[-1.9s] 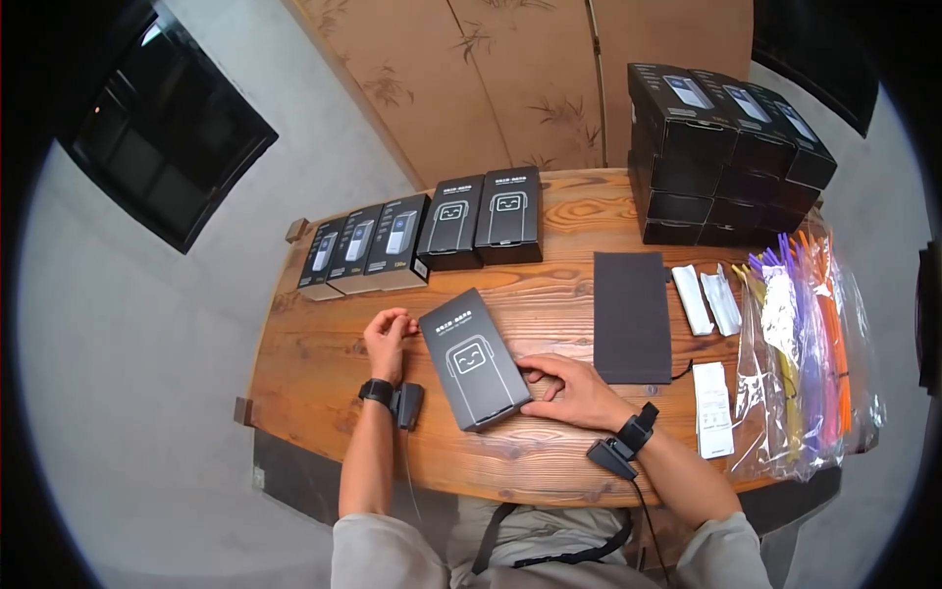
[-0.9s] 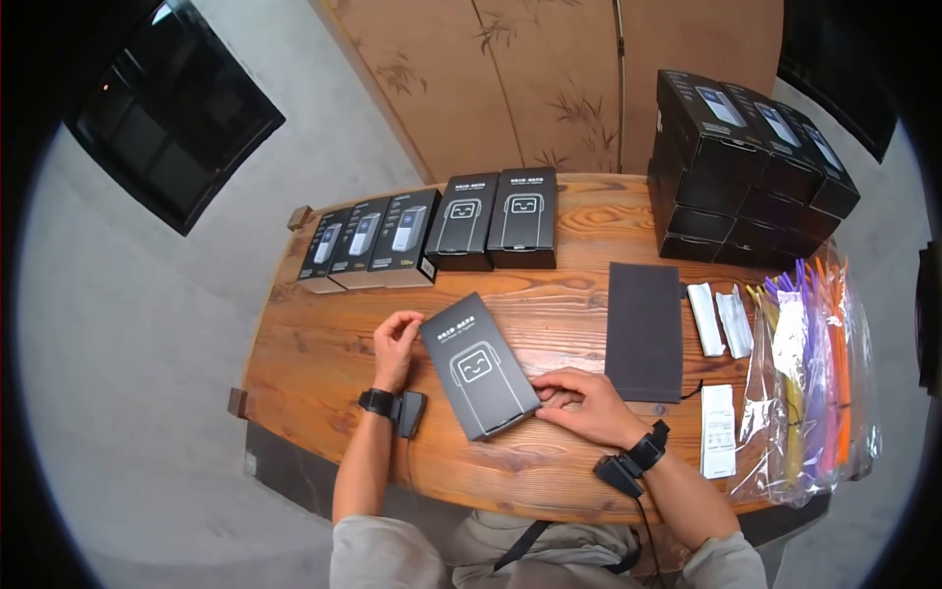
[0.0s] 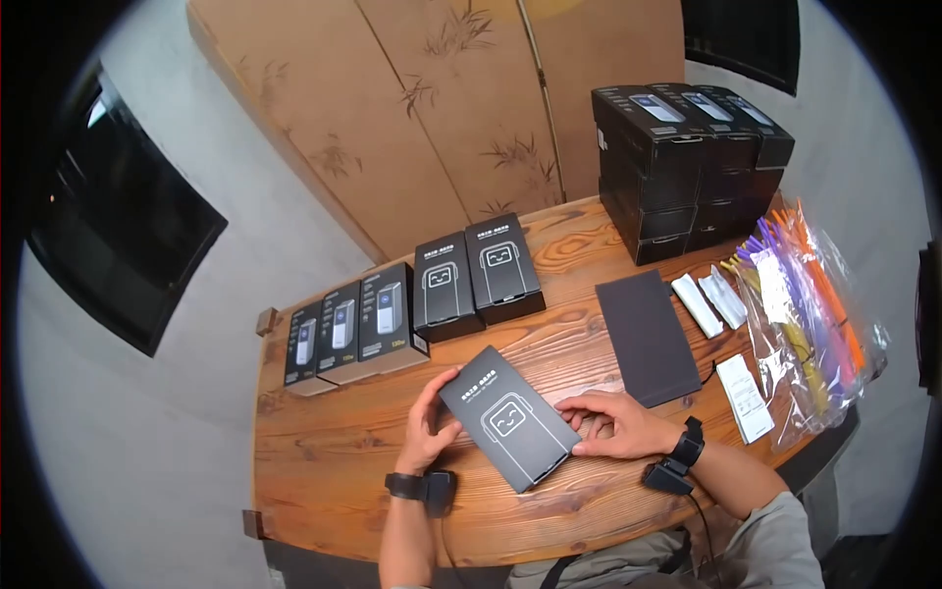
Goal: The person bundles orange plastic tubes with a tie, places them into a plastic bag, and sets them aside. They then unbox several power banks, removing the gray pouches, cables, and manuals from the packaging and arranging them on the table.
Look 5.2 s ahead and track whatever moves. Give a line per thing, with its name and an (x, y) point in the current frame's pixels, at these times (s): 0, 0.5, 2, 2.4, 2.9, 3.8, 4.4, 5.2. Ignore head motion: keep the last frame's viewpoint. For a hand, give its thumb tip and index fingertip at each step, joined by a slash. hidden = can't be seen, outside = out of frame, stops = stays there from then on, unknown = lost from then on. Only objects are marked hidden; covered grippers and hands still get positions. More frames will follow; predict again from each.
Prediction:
cable in white paper wrap: hidden hidden (520, 429) (520, 429) (520, 429) (520, 429) (509, 427) (490, 424)
left hand: (463, 424)/(456, 373) (473, 411)/(460, 368) (458, 378)/(461, 405) (446, 373)/(465, 396) (453, 375)/(461, 402) (454, 374)/(471, 394) (451, 373)/(469, 389) (446, 372)/(466, 388)
right hand: (577, 449)/(558, 406) (581, 442)/(565, 390) (574, 444)/(564, 417) (582, 425)/(574, 412) (573, 429)/(570, 415) (560, 420)/(552, 405) (528, 458)/(502, 408) (516, 437)/(501, 425)

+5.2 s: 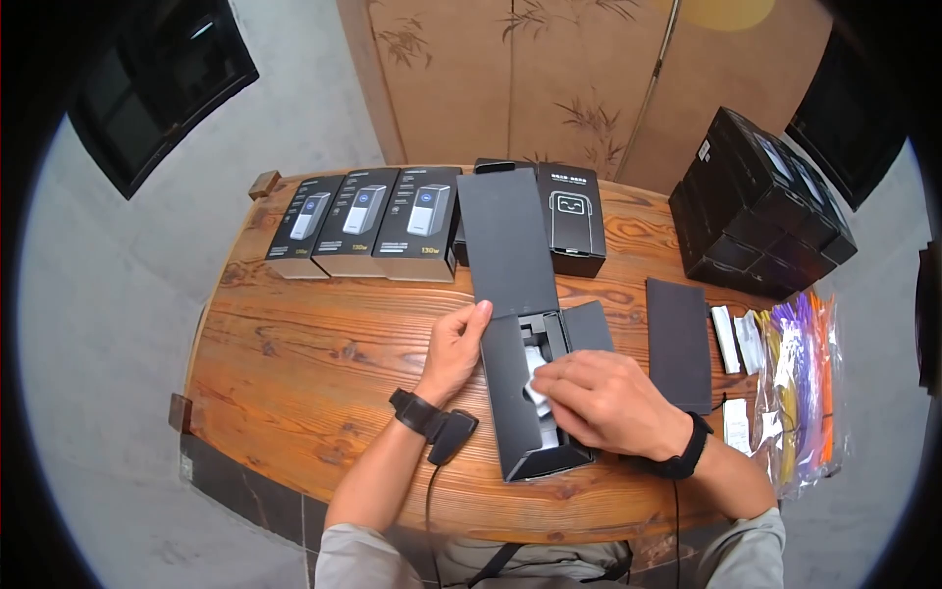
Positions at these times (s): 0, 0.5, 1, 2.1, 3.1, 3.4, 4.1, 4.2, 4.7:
cable in white paper wrap: (537, 383) (542, 392) hidden (654, 336) (631, 372) stops
white folded paper manual: hidden hidden hidden (555, 411) (555, 411) (533, 433) (541, 439) (543, 439) (550, 439)
right hand: (558, 406)/(550, 387) (586, 413)/(582, 382) (556, 431)/(544, 383) (671, 344)/(680, 335) (559, 402)/(549, 384) (544, 415)/(536, 406) (542, 427)/(545, 407) (542, 427)/(543, 407) (546, 409)/(553, 396)

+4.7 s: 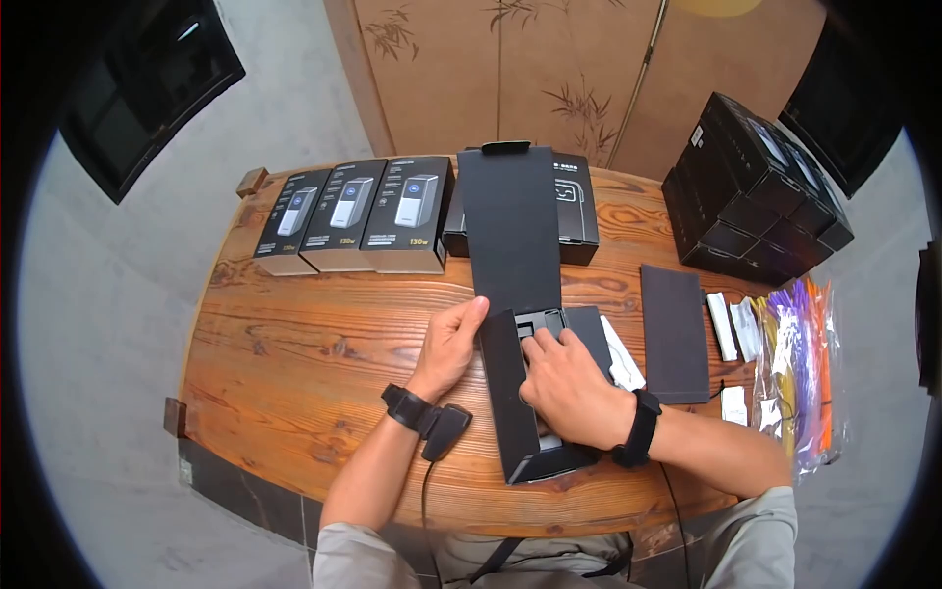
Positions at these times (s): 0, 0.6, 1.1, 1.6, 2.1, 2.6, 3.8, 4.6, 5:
white folded paper manual: (546, 433) (550, 432) (553, 431) (555, 432) (563, 421) (675, 334) (688, 457) (718, 446) (705, 453)
right hand: (542, 401)/(548, 388) (538, 408)/(539, 386) (542, 385)/(540, 379) (548, 393)/(546, 384) (545, 386)/(546, 378) (673, 345)/(673, 313) (642, 464)/(650, 428) (658, 485)/(658, 469) (666, 485)/(668, 453)

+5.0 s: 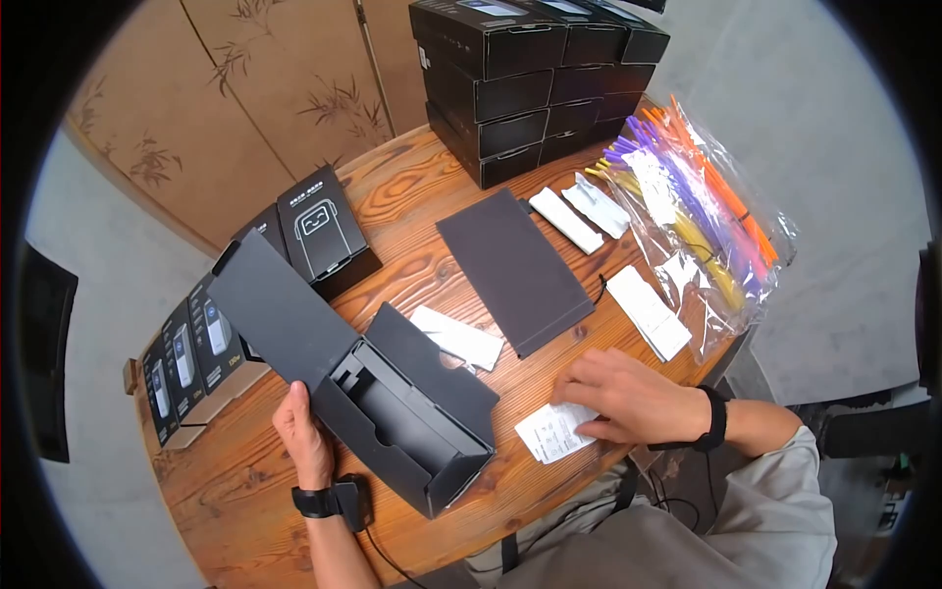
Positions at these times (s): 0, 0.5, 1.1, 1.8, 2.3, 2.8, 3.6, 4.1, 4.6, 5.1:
white folded paper manual: (558, 430) (557, 435) (568, 407) (645, 302) (644, 312) (638, 304) stops
right hand: (585, 434)/(563, 405) (579, 439)/(563, 415) (599, 411)/(594, 394) (658, 309)/(659, 268) (653, 312)/(657, 274) (636, 325)/(652, 269) (640, 315)/(652, 276) (644, 308)/(650, 274) (648, 326)/(662, 289) (650, 325)/(663, 288)

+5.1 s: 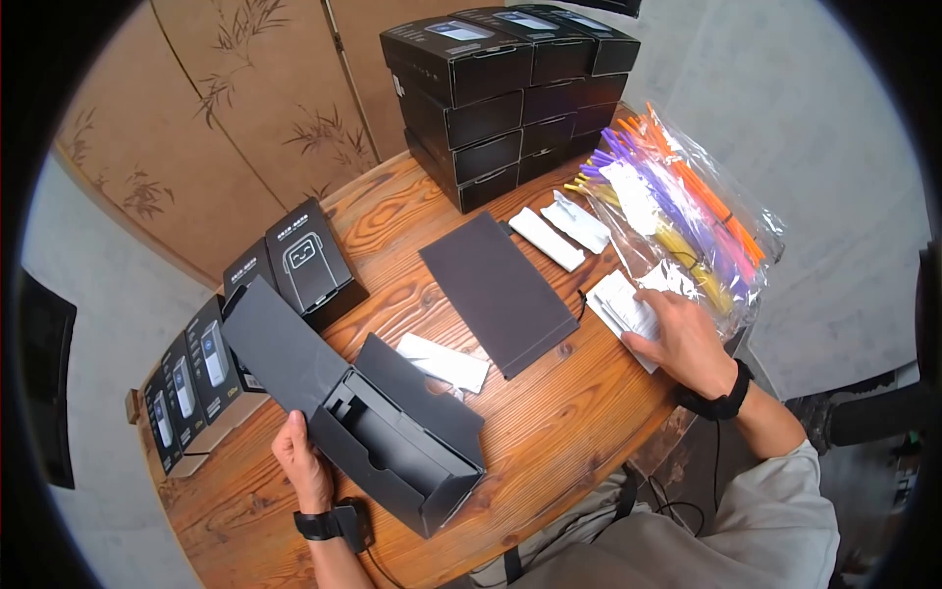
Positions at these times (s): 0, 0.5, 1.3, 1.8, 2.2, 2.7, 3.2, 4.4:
black power bank box with smiley face lid: (377, 417) (378, 421) (377, 420) (377, 421) (392, 429) (401, 450) (389, 470) (356, 440)
left hand: (291, 413)/(318, 431) (292, 414)/(319, 429) (307, 415)/(321, 421) (311, 416)/(314, 408) (319, 419)/(317, 411) (319, 422)/(317, 409) (316, 425)/(317, 406) (300, 412)/(296, 397)
right hand: (633, 338)/(646, 299) (609, 353)/(612, 310) (456, 384)/(444, 352) (456, 375)/(451, 351) (470, 366)/(477, 350) (452, 403)/(442, 388) (458, 488)/(403, 424) (450, 466)/(402, 431)

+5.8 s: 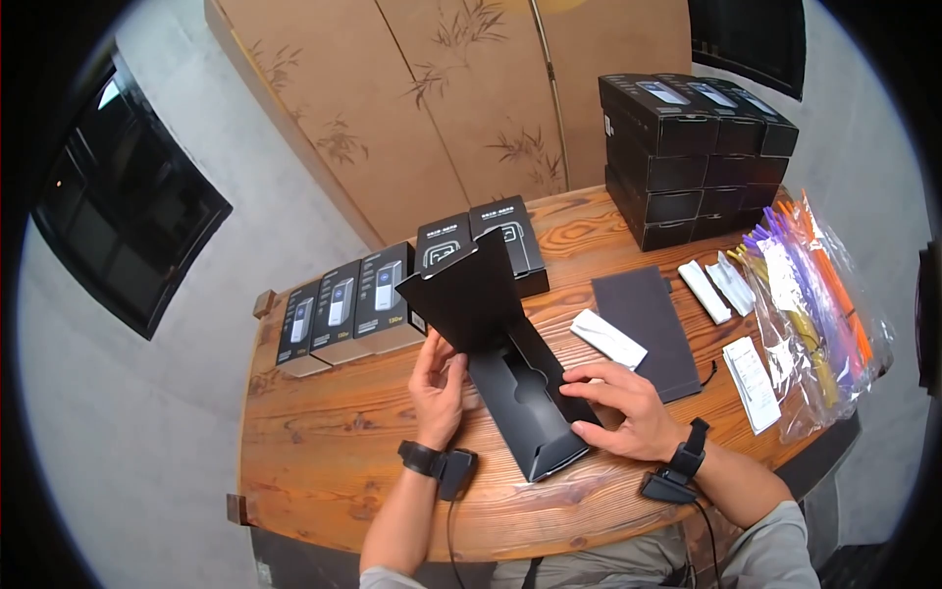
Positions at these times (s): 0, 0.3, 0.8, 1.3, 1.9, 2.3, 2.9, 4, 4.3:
black power bank box with smiley face lid: (515, 383) (522, 388) (540, 381) stops
cable in white paper wrap: (608, 339) (608, 339) (608, 339) (608, 339) (608, 339) (608, 339) (608, 339) (627, 396) (640, 417)
gray drawstring pouch: (646, 333) (646, 333) (646, 333) (646, 333) (646, 333) (646, 333) (646, 333) (656, 388) (656, 393)
left hand: (463, 359)/(438, 324) (465, 363)/(457, 337) (478, 365)/(485, 340) (481, 363)/(483, 333) (483, 367)/(483, 332) stops
right hand: (579, 428)/(570, 390) (575, 435)/(564, 399) (583, 415)/(577, 365) (580, 439)/(568, 367) (572, 439)/(557, 403) (573, 443)/(552, 424) (573, 451)/(548, 435) (661, 394)/(649, 374) (667, 396)/(648, 386)

